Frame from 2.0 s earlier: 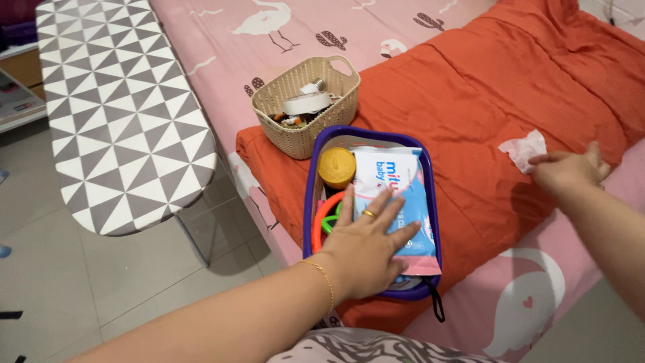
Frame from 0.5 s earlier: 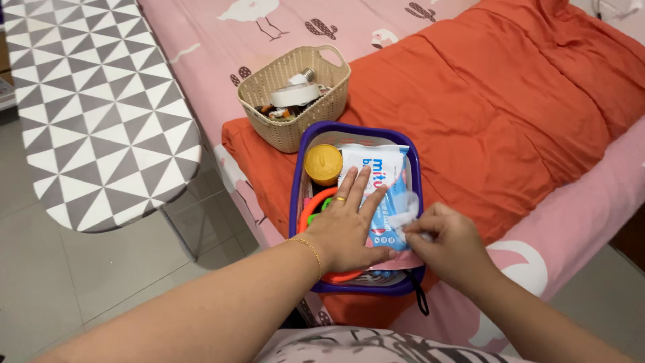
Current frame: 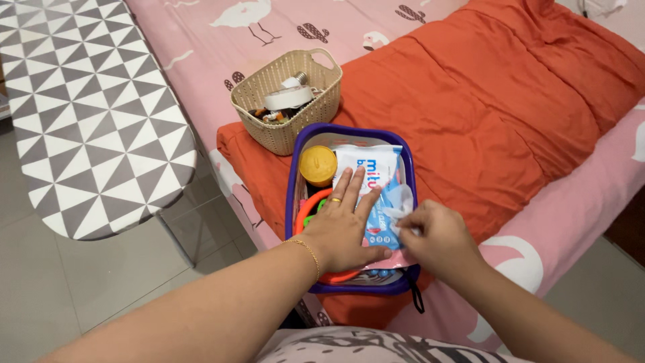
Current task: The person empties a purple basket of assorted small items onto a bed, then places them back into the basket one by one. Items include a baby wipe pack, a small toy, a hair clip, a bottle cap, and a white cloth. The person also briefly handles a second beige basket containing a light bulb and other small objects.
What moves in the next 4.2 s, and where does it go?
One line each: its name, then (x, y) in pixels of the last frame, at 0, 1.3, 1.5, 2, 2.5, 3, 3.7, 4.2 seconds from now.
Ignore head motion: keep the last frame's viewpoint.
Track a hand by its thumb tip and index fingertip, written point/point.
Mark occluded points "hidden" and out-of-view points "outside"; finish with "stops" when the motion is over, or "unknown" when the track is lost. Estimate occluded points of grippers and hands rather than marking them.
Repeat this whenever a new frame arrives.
crumpled white wipe: (400, 205) (436, 114) (466, 124) (462, 92) hidden hidden (301, 158) (267, 156)
purple basket: (352, 208) (374, 171) (396, 173) (365, 168) stops
beige woven basket: (287, 101) (287, 101) (287, 101) (271, 96) (299, 142) (294, 144) (296, 138) (297, 136)
white tape roll: (288, 98) (288, 98) (288, 98) (288, 98) (299, 151) (326, 71) (359, 108) (359, 108)
baby wipes pack: (375, 205) (350, 144) stops
left hand: (387, 255)/(374, 186) (346, 143)/(328, 152) (370, 144)/(353, 156) (247, 102)/(257, 106) (246, 153)/(258, 151) (253, 149)/(218, 123) (288, 165)/(230, 143) (277, 171)/(241, 150)
right hand: (402, 231)/(403, 225) (444, 124)/(449, 117) (477, 133)/(482, 121) (482, 94)/(484, 103) (288, 149)/(286, 139) (326, 85)/(328, 75) (285, 127)/(285, 139) (239, 135)/(251, 146)

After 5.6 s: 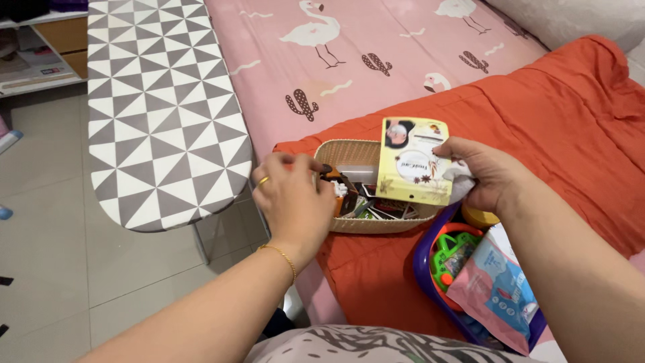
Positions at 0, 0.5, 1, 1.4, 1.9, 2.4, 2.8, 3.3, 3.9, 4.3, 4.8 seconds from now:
crumpled white wipe: (460, 179) (447, 146) (453, 160) (411, 181) (403, 170) (395, 161) (389, 154) (392, 168) (412, 184) (425, 195) (409, 179)
yellow printed card: (414, 160) (441, 130) (453, 150) stops
white light bulb: (359, 174) (359, 174) (359, 174) (359, 174) (359, 174) hidden hidden hidden (387, 173) (389, 179) (376, 132)
orange and black toy car: (336, 192) (340, 187) (335, 183) (336, 170) (335, 169) (333, 172) (331, 175) (339, 189) (329, 184) (322, 181) hidden
bunch of Uno cards: (383, 207) (383, 207) (383, 207) (383, 207) (388, 200) (366, 177) (392, 178) (384, 197) stops
left hand: (323, 188)/(317, 174) (352, 214)/(329, 187) (338, 200)/(320, 181) (338, 162)/(322, 166) (331, 162)/(319, 165) (329, 170)/(315, 170) (327, 172)/(312, 169) (334, 194)/(330, 178) (367, 179)/(373, 174) (374, 182)/(370, 168) (370, 155)/(364, 122)
right hand: (439, 149)/(431, 150) (455, 141)/(447, 143) (467, 155)/(466, 153) (415, 193)/(404, 179) (386, 192)/(384, 177) (373, 190)/(371, 177) (379, 175)/(385, 157) (375, 184)/(385, 168) (396, 209)/(391, 200) (409, 195)/(413, 195) (402, 184)/(399, 178)

